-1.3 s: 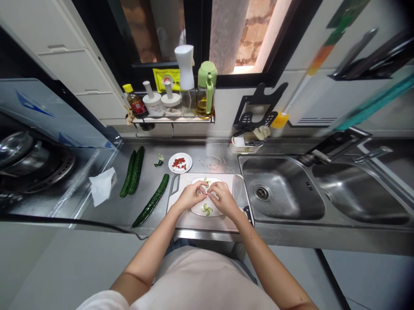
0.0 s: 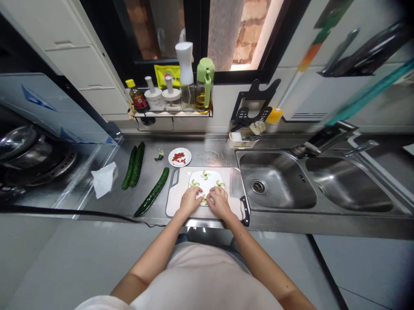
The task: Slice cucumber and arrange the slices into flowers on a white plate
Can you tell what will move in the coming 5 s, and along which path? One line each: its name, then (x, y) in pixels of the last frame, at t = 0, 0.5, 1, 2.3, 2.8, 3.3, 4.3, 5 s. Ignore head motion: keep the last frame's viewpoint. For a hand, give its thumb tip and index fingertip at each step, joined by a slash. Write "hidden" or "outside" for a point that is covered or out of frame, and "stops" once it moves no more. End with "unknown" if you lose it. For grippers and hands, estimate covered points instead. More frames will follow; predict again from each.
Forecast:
left hand: (202, 197)/(202, 193) (201, 197)/(202, 193) (202, 197)/(203, 193) (203, 197)/(204, 194) (197, 187)/(197, 185) (180, 166)/(180, 165) (179, 161)/(180, 162) (180, 155)/(179, 156)
right hand: (208, 198)/(207, 199) (207, 198)/(207, 199) (207, 197)/(207, 199) (208, 197)/(207, 197) (214, 194)/(213, 195) (219, 197)/(218, 198) (226, 198)/(225, 200) (223, 197)/(221, 198)

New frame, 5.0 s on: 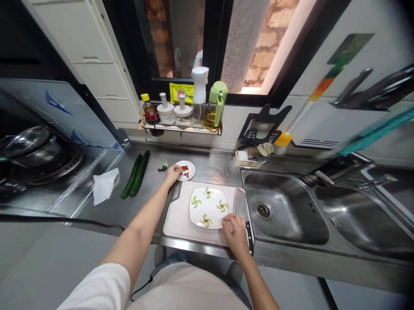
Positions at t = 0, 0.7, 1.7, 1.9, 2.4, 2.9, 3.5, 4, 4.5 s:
small red chili piece: (182, 170) (186, 174) (200, 198) (199, 198) (199, 202) (195, 204) stops
left hand: (183, 169)/(182, 170) (185, 173)/(185, 171) (199, 193)/(198, 191) (198, 194)/(198, 191) (188, 195)/(189, 193) (190, 199)/(189, 193) stops
right hand: (224, 221)/(223, 222) (219, 215)/(216, 216) (199, 193)/(199, 194) (199, 194)/(199, 195) (200, 198)/(199, 200) stops

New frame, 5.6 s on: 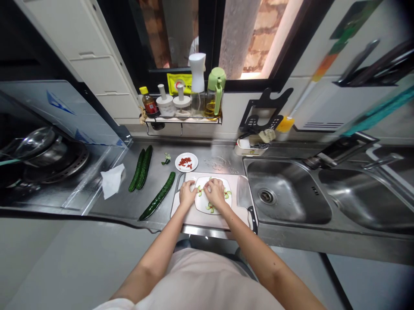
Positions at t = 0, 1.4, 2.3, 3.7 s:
white square plate with cucumber flowers: (213, 195) (212, 195) (214, 190) (235, 198)
left hand: (195, 189)/(194, 182) (197, 203)/(196, 197) (197, 198)/(193, 190) (206, 210)/(205, 203)
right hand: (205, 187)/(205, 188) (228, 205)/(229, 202) (232, 199)/(236, 198) (242, 205)/(244, 200)

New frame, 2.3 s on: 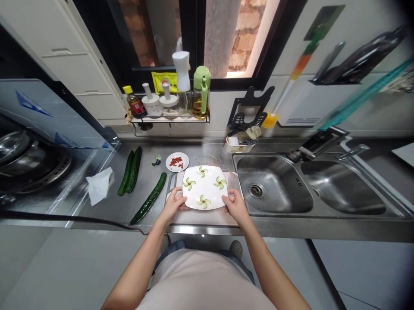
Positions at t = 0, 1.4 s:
white square plate with cucumber flowers: (204, 187) (225, 193)
left hand: (188, 196)/(184, 189) (198, 208)/(197, 201)
right hand: (222, 195)/(226, 193) (233, 200)/(235, 195)

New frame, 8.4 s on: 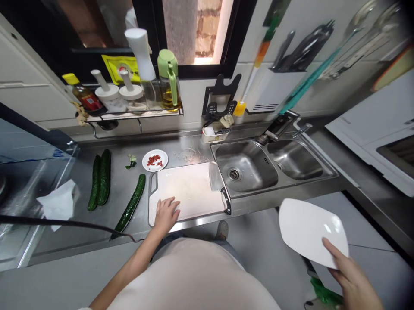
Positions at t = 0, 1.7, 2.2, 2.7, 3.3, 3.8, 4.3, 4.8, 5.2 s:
empty white square plate: (313, 232) (189, 156) stops
left hand: (178, 209)/(180, 203) (179, 167)/(177, 162) (179, 166)/(179, 162) (179, 165)/(178, 161) (178, 166)/(177, 161) (178, 166)/(178, 161) (178, 166)/(177, 161) (176, 167)/(171, 161) (153, 179)/(152, 174)
right hand: (317, 239)/(323, 232) (199, 160)/(201, 157) (198, 160)/(201, 157) (198, 160)/(200, 159) (198, 159)/(200, 161) (197, 159)/(199, 162) (197, 158)/(200, 161) (209, 162)/(210, 162) (220, 181)/(222, 180)

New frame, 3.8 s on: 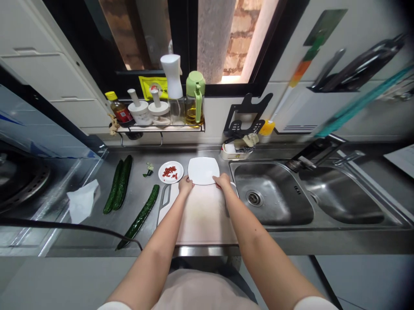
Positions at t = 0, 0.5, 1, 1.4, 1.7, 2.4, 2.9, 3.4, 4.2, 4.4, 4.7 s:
long cucumber with a cut end: (141, 218) (141, 218) (141, 218) (141, 218) (139, 217) (139, 215) (168, 218) (171, 221) stops
cleaver with black handle: (232, 210) (232, 210) (232, 210) (232, 210) (235, 207) (235, 209) (235, 209) (236, 211) (229, 213) (217, 216) (212, 216)
left hand: (192, 181)/(192, 176) (192, 181)/(191, 175) (189, 182)/(186, 176) (166, 192)/(165, 187) (153, 201)/(149, 193) (152, 206)/(151, 194) (179, 221)/(184, 207) (181, 223)/(188, 210) (197, 213)/(200, 208) stops
right hand: (213, 177)/(215, 180) (213, 176)/(216, 179) (225, 183)/(227, 182) (236, 207)/(239, 206) (235, 214)/(241, 211) (235, 216)/(241, 210) (234, 215)/(241, 210) (235, 216)/(240, 210) (228, 215)/(229, 215) (219, 218)/(219, 218) (215, 218)/(215, 218)

